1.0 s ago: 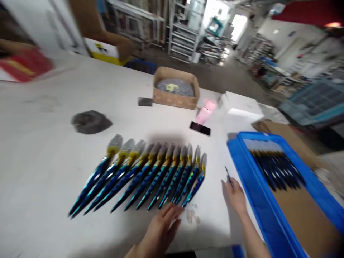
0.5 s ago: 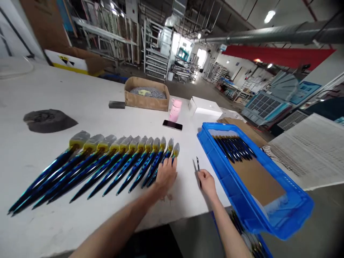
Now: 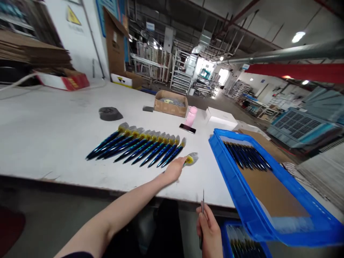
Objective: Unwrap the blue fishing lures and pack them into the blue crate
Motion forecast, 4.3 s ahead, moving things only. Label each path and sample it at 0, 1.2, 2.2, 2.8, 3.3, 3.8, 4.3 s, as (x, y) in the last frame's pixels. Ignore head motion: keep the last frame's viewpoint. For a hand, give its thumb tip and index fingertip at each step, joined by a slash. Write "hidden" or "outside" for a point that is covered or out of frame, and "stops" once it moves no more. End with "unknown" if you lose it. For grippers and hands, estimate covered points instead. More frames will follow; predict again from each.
blue fishing lure: (185, 161) (164, 185) (190, 180) (194, 171) stops
blue fishing lure: (175, 153) (175, 153) (175, 153) (178, 153) (186, 155) (173, 179) (177, 199)
slim metal craft knife: (203, 211) (171, 200) (229, 212) (216, 206) (204, 201) (179, 191) (228, 183)
left hand: (182, 166)/(188, 158) (158, 199)/(161, 187) (183, 187)/(190, 175) (197, 159)/(192, 152) (185, 164)/(185, 156) (167, 188)/(172, 174) (166, 207)/(174, 192)
right hand: (201, 211)/(201, 202) (171, 203)/(166, 214) (228, 221)/(225, 219) unknown

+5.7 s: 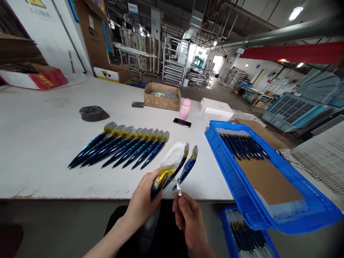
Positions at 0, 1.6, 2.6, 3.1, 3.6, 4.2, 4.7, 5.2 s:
blue fishing lure: (163, 177) (169, 162) stops
blue fishing lure: (156, 150) (156, 147) (145, 188) (153, 165) (163, 158) stops
blue fishing lure: (149, 148) (149, 148) (149, 148) (149, 148) (149, 147) (148, 160) (143, 188) (143, 174)
slim metal craft knife: (179, 191) hidden (163, 196) (210, 178) (209, 194) (184, 194) (153, 200) (221, 176)
left hand: (157, 187)/(162, 171) (163, 149)/(162, 140) (145, 199)/(149, 181) (148, 178)/(148, 163) (166, 153)/(163, 147) (147, 171)/(145, 156) (138, 199)/(144, 182) (137, 187)/(141, 170)

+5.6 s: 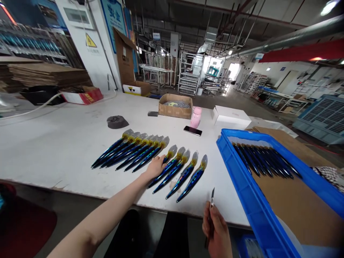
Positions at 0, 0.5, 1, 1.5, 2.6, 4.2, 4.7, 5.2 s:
blue fishing lure: (153, 154) (153, 153) (142, 192) (147, 213) (152, 162) stops
blue fishing lure: (145, 153) (145, 153) (145, 153) (145, 153) (144, 153) (137, 160) (146, 160) (146, 160)
slim metal craft knife: (211, 206) (200, 207) (151, 206) (200, 192) (204, 205) (224, 202) (208, 204) (191, 206)
left hand: (166, 163)/(165, 156) (156, 153)/(159, 147) (138, 201)/(142, 186) (137, 221)/(145, 202) (150, 153)/(152, 147) (135, 166)/(138, 155) (150, 151)/(148, 146) (135, 154)/(137, 147)
right hand: (211, 208)/(208, 205) (199, 214)/(195, 210) (151, 212)/(144, 217) (200, 185)/(198, 186) (203, 211)/(200, 206) (220, 201)/(219, 197) unknown

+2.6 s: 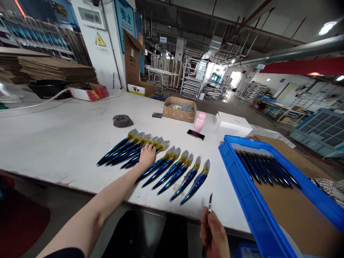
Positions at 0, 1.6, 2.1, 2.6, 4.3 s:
blue fishing lure: (149, 153) (143, 160) (150, 161) stops
blue fishing lure: (137, 157) (137, 157) (145, 150) (141, 149) (144, 160)
slim metal craft knife: (210, 209) (230, 207) (213, 208) (197, 209) hidden
left hand: (155, 154)/(157, 148) (141, 166)/(144, 156) (156, 152)/(153, 147) (142, 154)/(144, 147) (149, 149)/(149, 146)
right hand: (209, 214)/(205, 210) (226, 205)/(223, 201) unknown

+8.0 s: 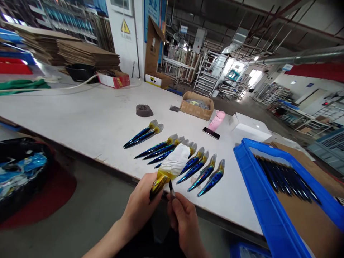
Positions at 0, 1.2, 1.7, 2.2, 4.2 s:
blue fishing lure: (161, 180) (154, 145) stops
blue fishing lure: (146, 136) (147, 136) (144, 135) (157, 175) (149, 140)
blue fishing lure: (141, 133) (141, 133) (141, 133) (141, 133) (133, 151)
slim metal craft knife: (173, 193) hidden (189, 185) (166, 189) (183, 188)
left hand: (159, 186)/(163, 177) (157, 135)/(155, 130) (144, 143)/(142, 134) (153, 178)/(157, 170) (137, 163)/(133, 152)

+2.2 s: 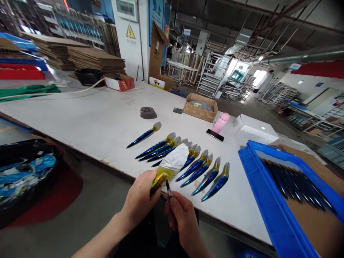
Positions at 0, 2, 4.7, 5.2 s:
blue fishing lure: (161, 178) (153, 142) stops
blue fishing lure: (145, 135) (138, 153) hidden hidden
slim metal craft knife: (169, 192) (187, 191) hidden (246, 201)
red waste bin with black liner: (28, 176) (28, 176) outside (19, 193)
left hand: (158, 182)/(161, 174) (142, 166)/(137, 155) (28, 188)/(32, 187) unknown
right hand: (170, 197)/(161, 202) (188, 192)/(182, 192) unknown

